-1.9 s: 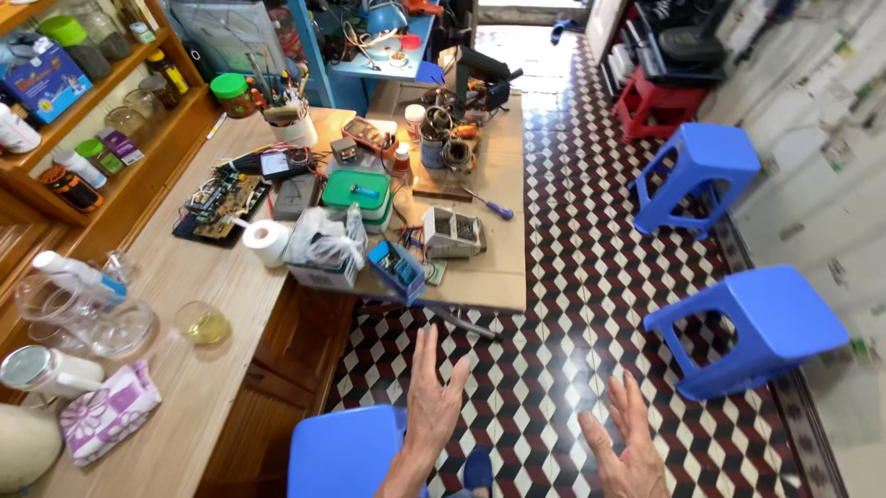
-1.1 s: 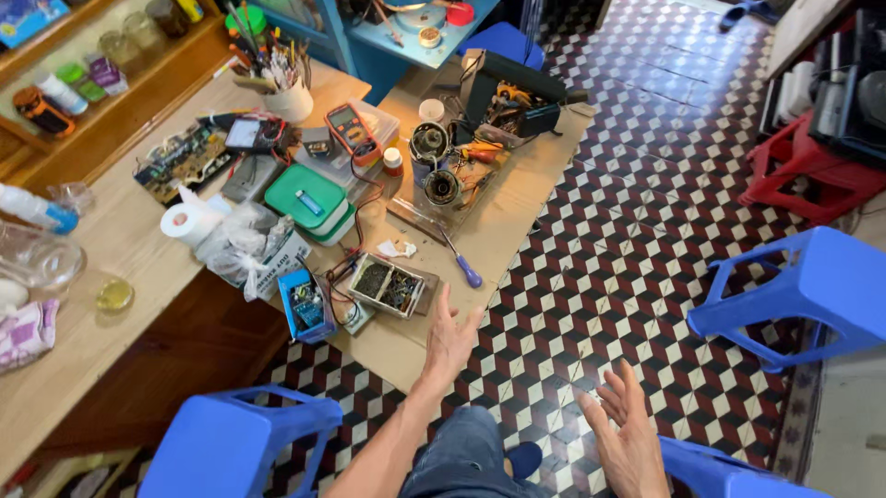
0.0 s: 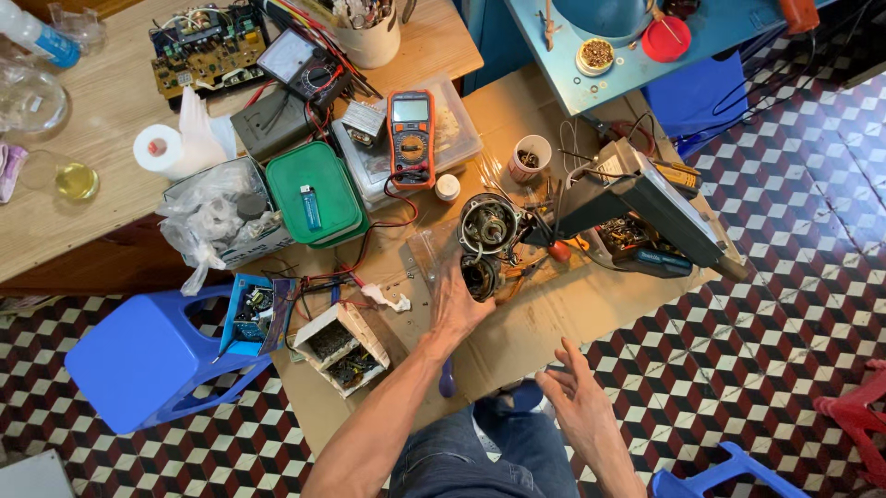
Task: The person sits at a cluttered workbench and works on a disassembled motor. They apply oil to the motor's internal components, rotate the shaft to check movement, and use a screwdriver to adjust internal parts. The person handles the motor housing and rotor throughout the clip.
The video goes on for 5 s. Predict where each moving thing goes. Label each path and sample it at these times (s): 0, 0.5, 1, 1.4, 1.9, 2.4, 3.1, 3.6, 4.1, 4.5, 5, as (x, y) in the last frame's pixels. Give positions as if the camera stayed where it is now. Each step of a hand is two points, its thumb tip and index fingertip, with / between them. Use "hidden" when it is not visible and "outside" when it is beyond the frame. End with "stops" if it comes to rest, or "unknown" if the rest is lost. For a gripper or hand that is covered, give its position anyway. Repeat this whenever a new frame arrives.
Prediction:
metal motor housing with copper stator coils: (478, 277) (475, 287) (504, 290) (511, 294) (498, 288) (515, 278) (525, 265) (526, 260) (528, 257) (531, 266) (534, 271)
vented motor end cover with rotor and shaft: (487, 224) (487, 224) (487, 224) (487, 224) (487, 224) (487, 224) (487, 224) (487, 224) (487, 224) (498, 218) (506, 225)
left hand: (492, 296)/(458, 247) (489, 305)/(457, 273) (506, 294)/(486, 289) (502, 271)/(497, 298) (500, 253)/(496, 294) (469, 256)/(479, 302) (482, 305)/(464, 267) (461, 264)/(443, 214) (462, 218)/(475, 242) (483, 210)/(482, 235) (494, 214)/(483, 241)
right hand: (543, 376)/(569, 341) (523, 317)/(526, 292) (566, 328)/(572, 282) (525, 342)/(555, 280) (508, 300)/(523, 277) (549, 279)/(533, 293) (564, 259)/(538, 276) (567, 253)/(542, 270) (570, 253)/(544, 274) (573, 261)/(543, 285) (575, 270)/(545, 286)

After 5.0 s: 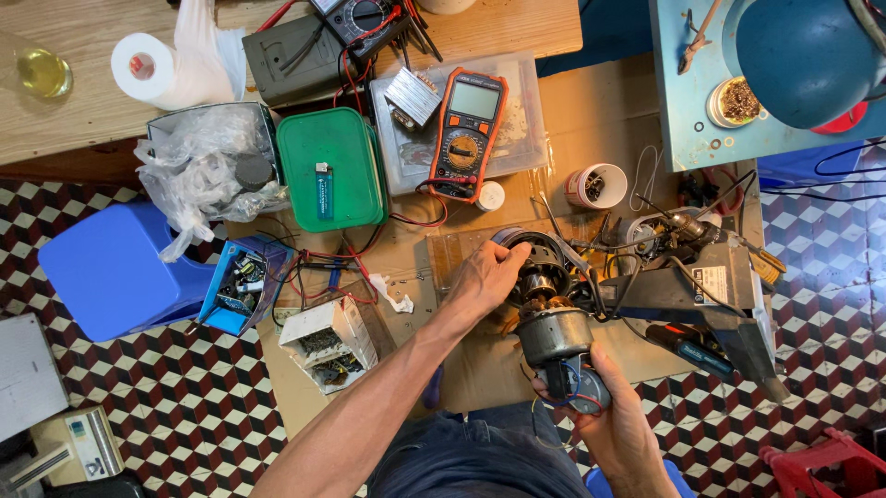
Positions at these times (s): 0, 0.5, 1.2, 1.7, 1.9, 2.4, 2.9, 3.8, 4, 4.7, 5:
metal motor housing with copper stator coils: (555, 339) (552, 341) (536, 352) (522, 349) (511, 339) (502, 345) (491, 352) (501, 335) stops
clear oil bottle with green cap: hidden hidden hidden outside outside outside (868, 165) (570, 406) (571, 409) stops
left hand: (527, 245)/(504, 261) (525, 248)/(508, 264) (548, 376)/(508, 331) (530, 365)/(524, 338) (520, 356)/(507, 323) unknown
right hand: (601, 348)/(560, 346) (597, 353)/(556, 354) (562, 374)/(548, 351) (554, 389)/(572, 346) (698, 407)/(700, 369) outside (821, 171)/(874, 152) (562, 390)/(562, 395) (562, 391)/(565, 400) stops

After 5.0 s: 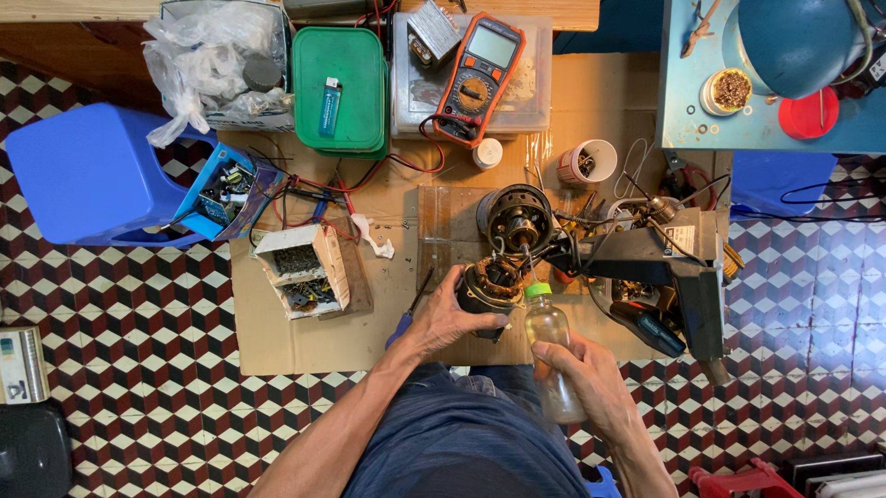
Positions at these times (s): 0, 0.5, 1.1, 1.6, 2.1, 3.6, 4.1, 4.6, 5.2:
metal motor housing with copper stator coils: (490, 289) (490, 289) (488, 290) (490, 290) (491, 289) (467, 305) (501, 301) (513, 304) (529, 297)
clear oil bottle with green cap: (552, 353) (557, 350) (591, 298) (589, 294) (590, 288) outside outside outside outside
left hand: (503, 327)/(477, 268) (503, 328)/(472, 268) (502, 326)/(478, 270) (502, 327)/(475, 268) (502, 326)/(478, 269) (483, 330)/(458, 286) (520, 324)/(486, 284) (537, 315)/(528, 307) (491, 279)/(488, 289)
right hand: (544, 347)/(541, 360) (556, 340)/(544, 354) (582, 324)/(596, 282) (592, 322)/(604, 273) (608, 321)/(613, 269) outside (634, 349)/(651, 321) (493, 336)/(550, 304) (506, 323)/(554, 289)

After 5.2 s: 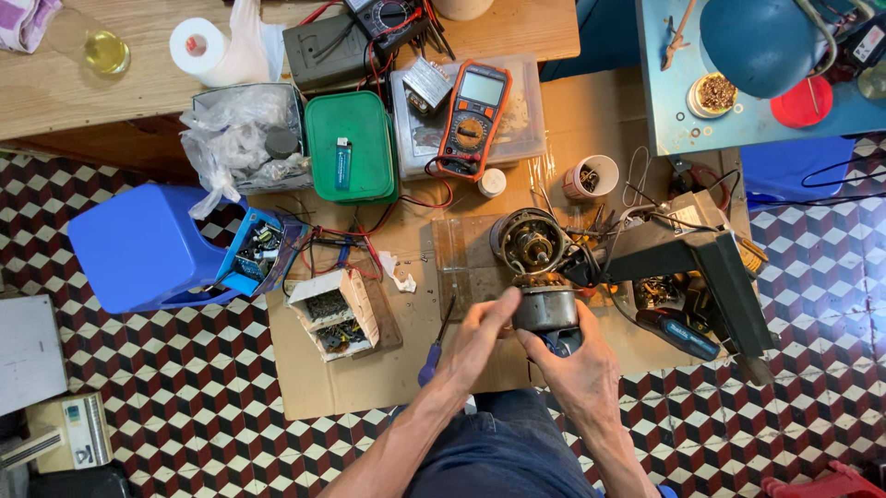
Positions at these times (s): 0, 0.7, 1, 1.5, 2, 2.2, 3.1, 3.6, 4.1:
metal motor housing with copper stator coils: (545, 308) (545, 316) (542, 319) (536, 323) (537, 345) (532, 354) (526, 361) (531, 355) (525, 339)
vented motor end cover with rotor and shaft: (532, 243) (536, 251) (536, 251) (530, 253) (531, 267) (527, 274) (523, 291) stops
black fan stand with pale base plate: (695, 263) (695, 263) (695, 263) (695, 263) (693, 285) (691, 294) (687, 317) (692, 326) (685, 325)
left hand: (506, 296)/(506, 307) (514, 217)/(515, 233) (516, 205)/(523, 234) (531, 216)/(528, 236) (526, 247)/(525, 268) (520, 265)/(507, 273) (514, 291)/(492, 286) (514, 302)/(491, 290) (511, 300)/(491, 286)
right hand: (526, 337)/(569, 299) (524, 340)/(570, 316) (520, 344)/(568, 314) (516, 349)/(560, 317) (517, 367)/(565, 330) (513, 377)/(562, 341) (506, 388)/(556, 351) (511, 381)/(559, 349) (507, 365)/(553, 335)

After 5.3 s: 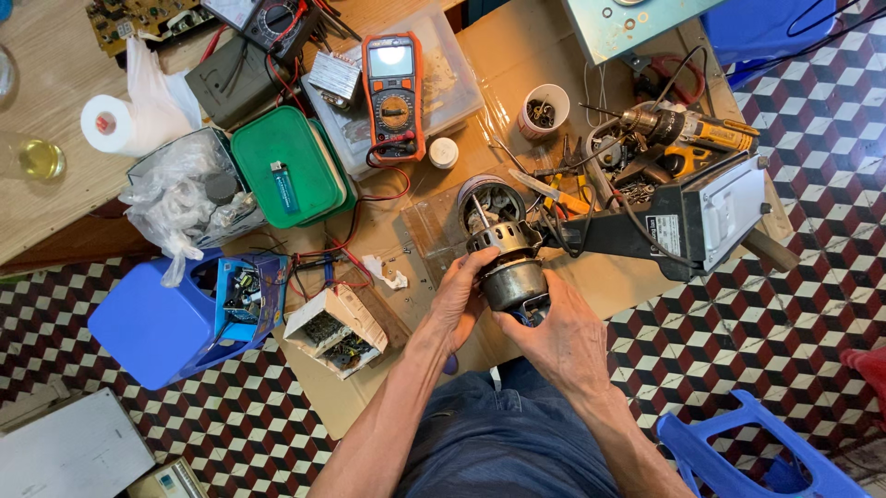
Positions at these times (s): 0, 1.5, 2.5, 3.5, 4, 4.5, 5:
metal motor housing with copper stator coils: (514, 285) (523, 297) (547, 290) (672, 261) (710, 252) (710, 246) (784, 221)
vented motor end cover with rotor and shaft: (503, 242) (508, 248) (529, 243) (645, 205) (685, 180) (689, 170) (749, 141)
black fan stand with pale base plate: (681, 224) (683, 234) (708, 241) (809, 216) (852, 207) (862, 202) outside
left hand: (491, 253)/(489, 252) (494, 237)/(504, 232) (503, 227)/(521, 217) (649, 204)/(631, 176) (714, 208)/(710, 134) (738, 199)/(715, 138) (843, 170)/(757, 145)
right hand: (503, 316)/(539, 278) (509, 330)/(556, 274) (535, 324)/(566, 274) (679, 313)/(701, 246) (718, 302)/(726, 248) (722, 294)/(729, 245) (832, 269)/(813, 244)

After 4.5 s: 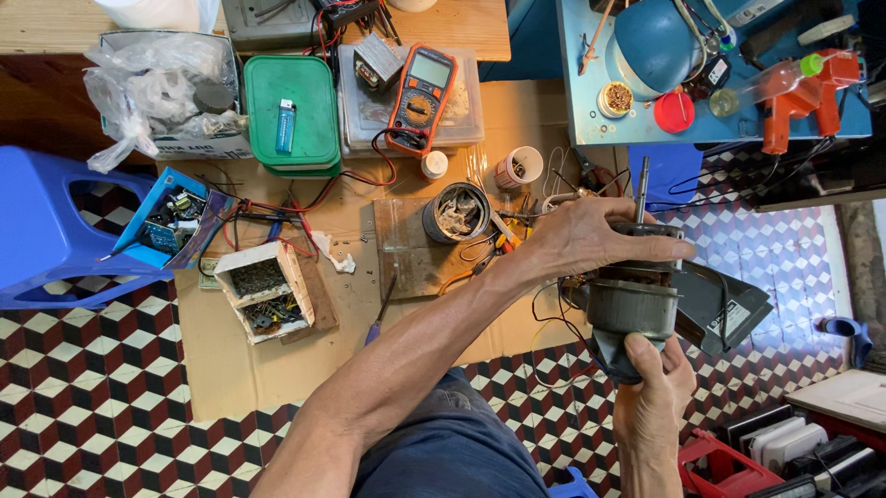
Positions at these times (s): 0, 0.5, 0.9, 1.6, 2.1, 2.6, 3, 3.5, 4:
metal motor housing with copper stator coils: (631, 308) (677, 303) (675, 304) (684, 311) (684, 311) (693, 310) (699, 310) (714, 321) (723, 348)
vented motor end cover with rotor and shaft: (640, 248) (680, 240) (683, 244) (692, 245) (691, 247) (700, 246) (707, 244) (722, 253) (731, 278)
black fan stand with pale base plate: (717, 304) (743, 303) (748, 305) (761, 311) (763, 312) (766, 311) (772, 311) (781, 309) (792, 317)
left hand: (676, 267)/(651, 237) (734, 263)/(676, 248) (719, 216)/(689, 232) (652, 208)/(680, 213) (643, 225)/(676, 219) (639, 240)/(675, 221) (639, 238)/(670, 218) (661, 245)/(682, 225) (672, 264)/(695, 242)
right hand: (636, 340)/(639, 313) (700, 338)/(689, 323) (702, 339)/(693, 328) (705, 348)/(696, 336) (705, 350)/(692, 334) (716, 350)/(698, 332) (721, 347)/(706, 324) (737, 361)/(726, 321) (749, 386)/(730, 338)

